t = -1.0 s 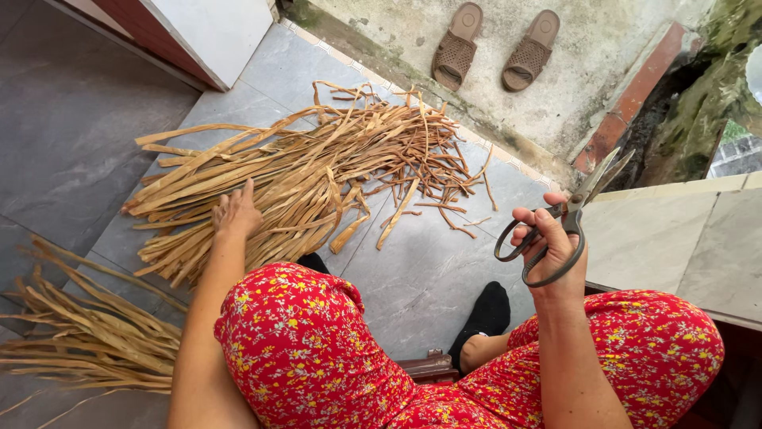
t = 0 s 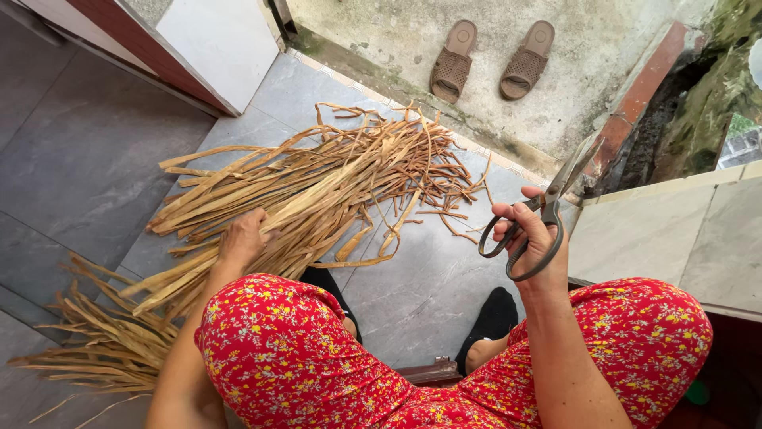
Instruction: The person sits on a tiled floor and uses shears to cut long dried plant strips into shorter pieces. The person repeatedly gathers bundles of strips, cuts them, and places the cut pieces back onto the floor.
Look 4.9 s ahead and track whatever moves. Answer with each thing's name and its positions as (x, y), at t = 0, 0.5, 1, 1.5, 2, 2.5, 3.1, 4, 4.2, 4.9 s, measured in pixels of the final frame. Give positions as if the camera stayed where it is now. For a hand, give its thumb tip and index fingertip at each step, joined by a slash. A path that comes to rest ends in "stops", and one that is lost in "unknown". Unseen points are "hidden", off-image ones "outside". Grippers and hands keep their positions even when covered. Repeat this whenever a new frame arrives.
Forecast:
black-handled metal shears: (547, 205) (550, 203) (551, 202) (553, 201) (555, 195) (554, 128) (591, 140) (516, 170) (503, 161) (571, 162)
bundle of dried plant strips: (264, 226) (253, 212) (186, 194) (25, 193) (43, 153) (295, 94) (525, 148) (517, 151) (505, 147) (498, 177)
left hand: (281, 233)/(264, 221) (273, 223)/(258, 203) (225, 202)/(209, 188) (93, 198)/(73, 190) (99, 133)/(91, 130) (326, 95)/(331, 98) (490, 207)/(474, 160) (491, 186)/(486, 159) (480, 192)/(476, 179) (471, 215)/(467, 196)
right hand: (523, 206)/(528, 190) (524, 207)/(529, 190) (527, 206)/(531, 189) (527, 206)/(532, 188) (527, 202)/(532, 184) (508, 161)/(526, 137) (545, 135)/(549, 123) (485, 180)/(501, 149) (474, 180)/(493, 152) (526, 165)/(537, 147)

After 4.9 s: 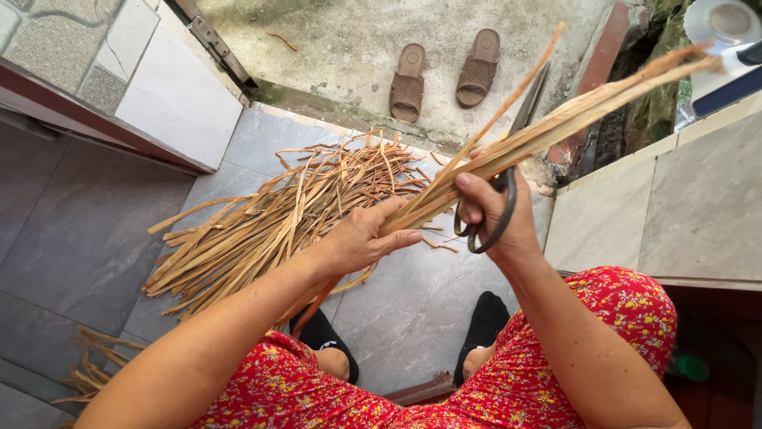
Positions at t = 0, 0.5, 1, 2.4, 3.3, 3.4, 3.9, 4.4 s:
black-handled metal shears: (506, 167) (462, 188) (465, 202) (448, 209) (438, 214) (439, 215) (428, 226) (437, 217)
bundle of dried plant strips: (446, 191) (380, 183) (289, 176) (311, 186) (312, 186) (315, 186) (330, 192) (325, 187)
left hand: (423, 232)/(421, 213) (376, 197)/(393, 205) (310, 175)/(319, 175) (337, 186)/(342, 189) (339, 184)/(334, 197) (341, 186)/(337, 197) (357, 197)/(355, 205) (341, 184)/(361, 201)
right hand: (463, 177)/(474, 157) (440, 196)/(438, 174) (441, 229)/(446, 198) (428, 237)/(435, 209) (421, 247)/(435, 207) (420, 248)/(434, 207) (413, 257)/(424, 222) (420, 252)/(431, 214)

